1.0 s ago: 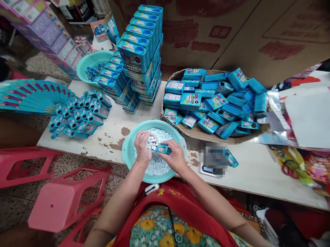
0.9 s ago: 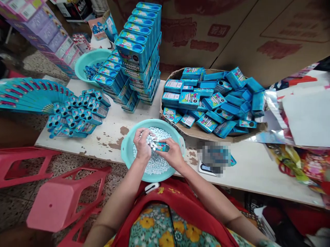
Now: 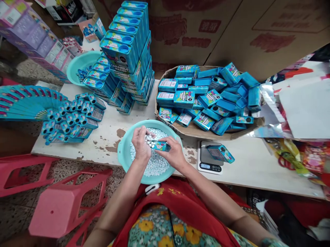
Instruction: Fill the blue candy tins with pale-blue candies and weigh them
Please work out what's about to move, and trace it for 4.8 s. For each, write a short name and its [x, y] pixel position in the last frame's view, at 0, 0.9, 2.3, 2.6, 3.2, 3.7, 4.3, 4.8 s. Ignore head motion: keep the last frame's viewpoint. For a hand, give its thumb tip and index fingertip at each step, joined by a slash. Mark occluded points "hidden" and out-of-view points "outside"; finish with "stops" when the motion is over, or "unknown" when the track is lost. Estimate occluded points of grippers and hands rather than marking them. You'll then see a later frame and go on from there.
blue candy tin: [159, 146] [171, 157] [254, 173] [258, 178] [263, 186] [255, 179] [261, 184] [260, 184]
blue candy tin: [222, 153] [222, 153] [222, 153] [222, 153] [228, 153] stops
left hand: [143, 128]/[146, 133] [153, 135]/[151, 139] [166, 151]/[162, 151] [221, 149]/[215, 150] [235, 149]/[241, 149] [225, 153]/[238, 149] [236, 157]/[233, 154] [233, 149]/[230, 149]
right hand: [156, 150]/[158, 143] [174, 164]/[177, 152] [260, 177]/[264, 171] [267, 182]/[269, 177] [273, 190]/[273, 186] [264, 183]/[266, 178] [270, 188]/[271, 183] [269, 188]/[270, 184]

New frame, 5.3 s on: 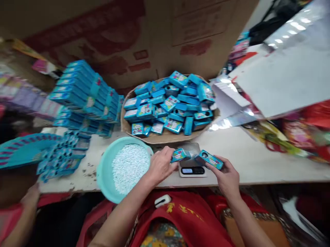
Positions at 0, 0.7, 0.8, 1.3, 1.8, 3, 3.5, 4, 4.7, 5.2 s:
blue candy tin: [210, 160] [193, 154] [193, 154] [188, 155] [138, 166] [193, 157] stops
blue candy tin: [180, 155] [97, 153] stops
blue candy tin: [145, 110] [145, 110] [145, 110] [145, 110] [145, 110] [137, 114] [153, 191] [143, 168] [129, 165] [130, 162]
left hand: [174, 160]/[173, 152] [109, 150]/[104, 148] [128, 152]/[127, 150] [127, 158]/[128, 161] [112, 155]/[118, 161] [138, 119]/[135, 115] [129, 167]/[120, 170] [124, 163]/[127, 163] [102, 156]/[109, 158] [104, 153]/[111, 156]
right hand: [207, 163]/[212, 156] [220, 162]/[220, 158] [219, 162]/[218, 159] [182, 158]/[187, 151] [134, 173]/[135, 163] [186, 158]/[200, 143] [152, 202]/[155, 187] [139, 177]/[142, 167] [120, 175]/[123, 166] [122, 170]/[124, 162]

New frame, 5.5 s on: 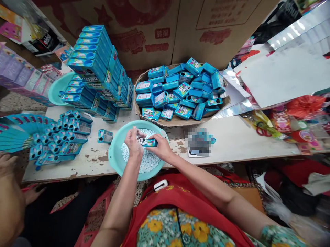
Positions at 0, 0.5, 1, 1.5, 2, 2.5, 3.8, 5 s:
blue candy tin: [149, 143] [152, 142] [154, 138] [143, 147] [147, 145] [150, 143] [152, 142] [177, 142]
right hand: [147, 148]/[148, 140] [150, 148]/[152, 140] [153, 142]/[154, 133] [145, 150]/[144, 143] [145, 150]/[146, 143] [147, 148]/[148, 140] [148, 148]/[150, 139] [167, 149]/[169, 139]

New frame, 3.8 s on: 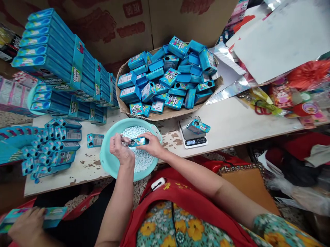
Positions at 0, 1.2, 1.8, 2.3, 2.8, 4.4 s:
blue candy tin: [199, 127] [199, 127] [199, 127] [199, 127] [199, 127] [171, 124]
blue candy tin: [138, 142] [156, 142] [142, 146] [140, 144] [155, 145] [206, 124]
left hand: [118, 134]/[122, 136] [150, 147]/[148, 146] [113, 132]/[122, 141] [121, 132]/[123, 134] [140, 143]/[140, 142] [171, 127]/[167, 116]
right hand: [136, 148]/[137, 138] [154, 148]/[155, 136] [141, 152]/[140, 142] [138, 150]/[139, 139] [154, 152]/[155, 140] [206, 126]/[209, 122]

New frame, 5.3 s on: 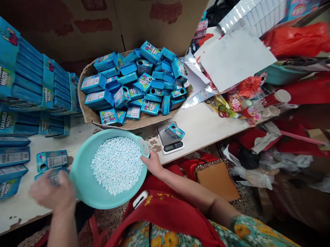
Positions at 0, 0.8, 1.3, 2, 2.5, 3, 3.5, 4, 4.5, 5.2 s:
blue candy tin: [175, 131] [176, 130] [147, 162] [130, 164] [126, 157] [95, 149] [71, 142] stops
blue candy tin: hidden hidden hidden hidden hidden [157, 88] [154, 106] [136, 149] [123, 164] [122, 162]
left hand: [78, 170]/[65, 164] [125, 153]/[125, 153] [124, 164]/[125, 164] [121, 168]/[126, 161] [114, 165]/[124, 149] unknown
right hand: [141, 156]/[142, 155] [175, 135]/[181, 130] [148, 169]/[150, 157] [131, 167]/[132, 159] [120, 166]/[122, 155] [156, 89]/[158, 78] [159, 110]/[162, 99] [141, 159]/[143, 146] [125, 169]/[121, 161] [127, 165]/[121, 159]

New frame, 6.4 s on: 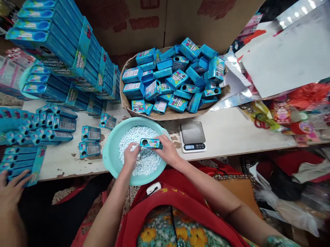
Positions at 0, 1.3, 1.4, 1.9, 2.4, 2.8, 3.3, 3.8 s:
blue candy tin: [151, 143] [147, 146] [147, 144] [148, 145] [154, 142] [148, 148] [149, 146] [199, 128]
left hand: [141, 145]/[139, 146] [132, 132]/[128, 128] [132, 132]/[128, 128] [124, 131]/[131, 129] unknown
right hand: [154, 147]/[153, 141] [152, 150]/[148, 142] [152, 150]/[149, 142] [150, 149]/[150, 142] [154, 147]/[156, 138] [150, 151]/[149, 144] [151, 151]/[152, 142] [197, 131]/[202, 127]

